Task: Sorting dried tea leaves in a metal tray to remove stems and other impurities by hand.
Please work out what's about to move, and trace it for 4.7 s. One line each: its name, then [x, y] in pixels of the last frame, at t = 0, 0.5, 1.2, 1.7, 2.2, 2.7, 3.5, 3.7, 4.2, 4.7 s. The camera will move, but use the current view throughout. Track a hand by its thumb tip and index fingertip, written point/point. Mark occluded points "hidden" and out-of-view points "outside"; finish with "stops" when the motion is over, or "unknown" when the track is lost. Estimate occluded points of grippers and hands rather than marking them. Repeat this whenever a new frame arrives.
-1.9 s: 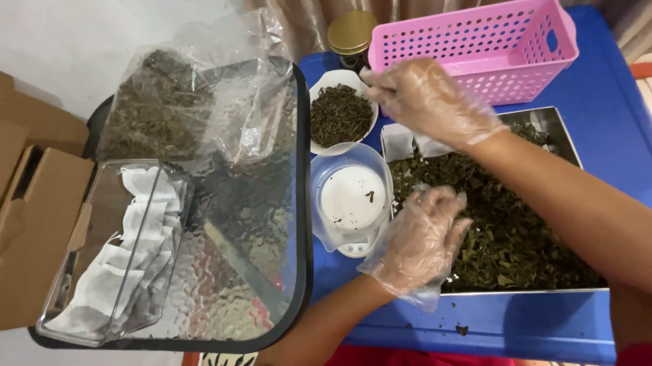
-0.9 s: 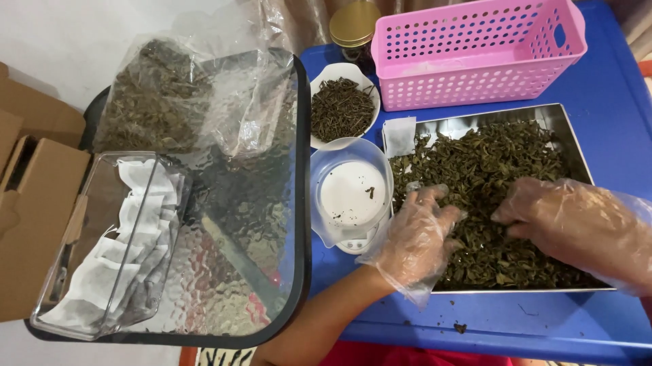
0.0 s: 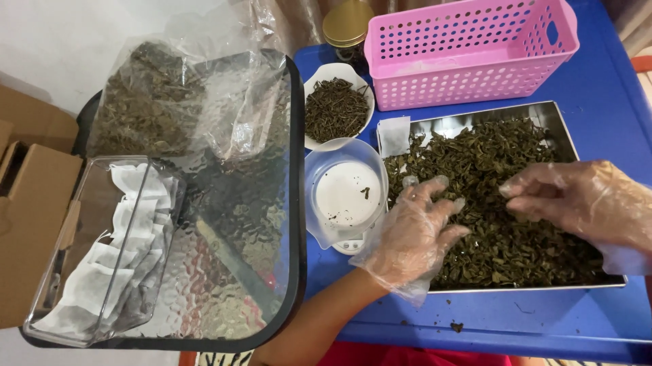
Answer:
dried tea leaf with stem: hidden hidden [514, 216] [481, 215] [483, 208] [478, 205] hidden hidden hidden hidden
left hand: [467, 227]/[461, 204] [465, 216]/[461, 203] [465, 218]/[464, 203] [474, 225]/[473, 217] [471, 217]/[466, 210] [460, 213]/[465, 214] [465, 228]/[458, 193] [470, 261]/[453, 187] [444, 193]/[436, 177] [451, 236]/[480, 194]
right hand: [514, 209]/[506, 197] [526, 216]/[518, 203] [524, 223]/[515, 212] [498, 229]/[482, 222] [505, 224]/[486, 200] [495, 215]/[484, 209] [449, 131]/[430, 128] [538, 222]/[502, 166] [491, 207]/[477, 187] [521, 241]/[507, 198]

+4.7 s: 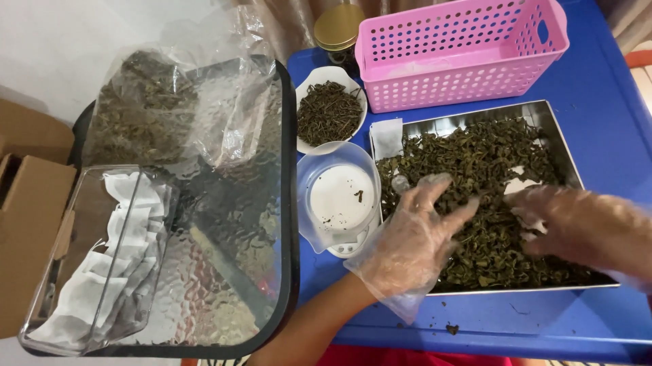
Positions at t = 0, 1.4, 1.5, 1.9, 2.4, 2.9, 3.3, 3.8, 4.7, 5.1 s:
pile of dried tea leaves: [487, 203] [480, 204] [480, 204] [481, 205] [479, 204] [486, 205] [485, 208] [495, 218] stops
dried tea leaf with stem: hidden hidden hidden hidden hidden hidden hidden [481, 182] [472, 196] [466, 203]
left hand: [448, 238]/[474, 195] [440, 203]/[447, 175] [440, 202]/[447, 175] [439, 221]/[449, 189] [443, 209]/[435, 191] [452, 208]/[446, 197] [451, 210]/[448, 199] [454, 212]/[452, 202] [462, 213]/[459, 216] [464, 217]/[462, 213]
right hand: [518, 241]/[504, 198] [538, 184]/[487, 177] [538, 186]/[487, 181] [527, 200]/[486, 179] [508, 192]/[491, 175] [512, 183]/[512, 176] [481, 192]/[481, 182] [493, 196]/[499, 191] [505, 212]/[492, 192] [484, 222]/[489, 208]

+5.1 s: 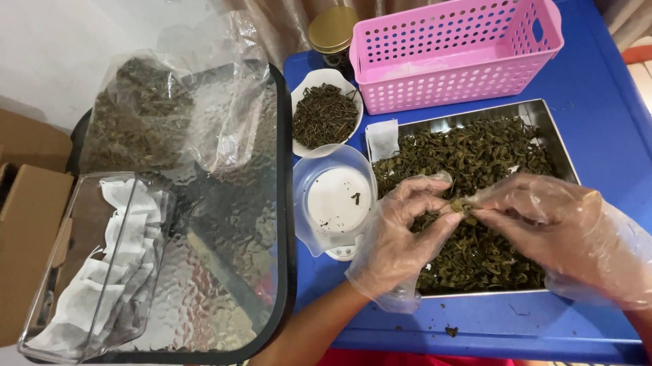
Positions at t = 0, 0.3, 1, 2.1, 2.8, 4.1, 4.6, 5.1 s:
pile of dried tea leaves: [479, 232] [479, 232] [479, 232] [479, 232] [479, 232] [480, 207] [478, 206] [473, 211]
dried tea leaf with stem: [459, 205] [460, 216] [461, 221] [466, 221] [343, 91] hidden hidden hidden
left hand: [457, 219]/[456, 215] [461, 226]/[457, 211] [461, 232]/[460, 226] [461, 228]/[468, 223] [454, 223]/[458, 218] [439, 210]/[440, 189] [438, 205]/[438, 185] [436, 202]/[439, 185]
right hand: [478, 224]/[483, 210] [480, 229]/[470, 214] [480, 228]/[465, 210] [476, 235]/[472, 220] [350, 102]/[342, 89] [556, 181]/[505, 197] [527, 201]/[498, 191] [501, 204]/[469, 193]

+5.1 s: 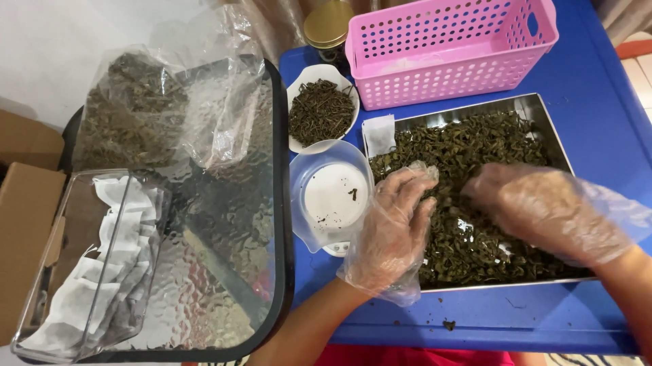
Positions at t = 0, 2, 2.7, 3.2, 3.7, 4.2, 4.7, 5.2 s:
pile of dried tea leaves: [469, 208] [472, 227] [474, 215] [473, 217] [475, 228] [472, 211] [477, 218] [480, 217]
left hand: [432, 199]/[435, 182] [416, 188]/[424, 170] [408, 186]/[418, 167] [404, 184]/[414, 165] stops
right hand: [497, 201]/[465, 190] [442, 179]/[436, 174] [453, 168]/[439, 163] [459, 187]/[446, 187] [417, 188]/[407, 177] [474, 168]/[466, 164] [428, 127]/[413, 138] [439, 168]/[436, 171]

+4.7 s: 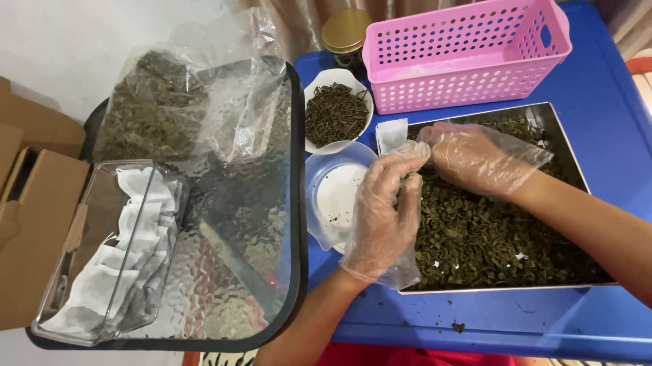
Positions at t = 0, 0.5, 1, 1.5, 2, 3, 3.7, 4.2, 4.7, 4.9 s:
pile of dried tea leaves: [489, 216] [492, 214] [492, 214] [492, 214] [490, 212] [498, 210] [494, 216] [498, 181] [489, 214] [498, 171]
thin tea stem: hidden [437, 166] [450, 144] [360, 86] hidden hidden hidden hidden hidden hidden
left hand: [415, 172]/[426, 158] [417, 177]/[428, 160] [422, 180]/[430, 164] [444, 200]/[450, 196] [413, 183]/[424, 167] [424, 185]/[432, 173] [404, 179]/[413, 167] [404, 177]/[411, 164] [401, 177]/[407, 160] [403, 177]/[408, 159]
right hand: [439, 130]/[423, 141] [449, 170]/[446, 173] [459, 154]/[451, 146] [364, 91]/[366, 91] [448, 178]/[436, 167] [491, 159]/[479, 152] [470, 180]/[458, 178] [430, 250]/[411, 210] [471, 179]/[453, 153] [438, 212]/[420, 196]

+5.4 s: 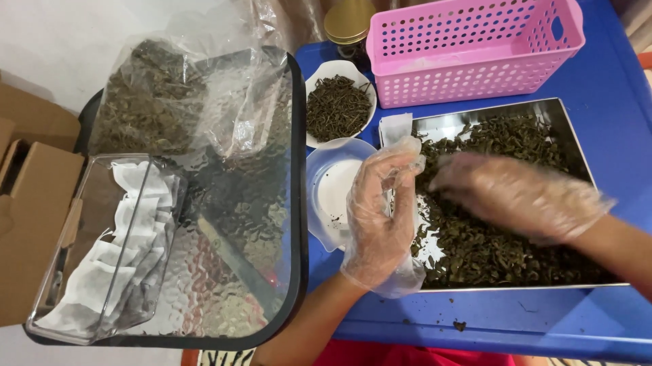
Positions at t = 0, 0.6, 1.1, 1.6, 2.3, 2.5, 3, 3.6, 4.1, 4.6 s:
pile of dried tea leaves: [494, 229] [496, 208] [497, 207] [493, 236] [495, 225] [495, 210] [499, 210] [496, 216] [500, 207] [509, 212]
left hand: [409, 174]/[415, 158] [410, 177]/[417, 162] [411, 177]/[418, 162] [411, 175]/[417, 160] [411, 174]/[420, 158] [412, 176]/[417, 160] [414, 177]/[420, 161] [410, 175]/[418, 159] [414, 177]/[420, 161] [422, 179]/[429, 164]
right hand: [449, 191]/[431, 199] [512, 200]/[486, 148] [525, 189]/[497, 137] [467, 164]/[437, 162] [449, 159]/[438, 155] [457, 162]/[442, 161] [479, 169]/[469, 154] [446, 185]/[441, 184] [535, 220]/[505, 130] [479, 174]/[469, 153]

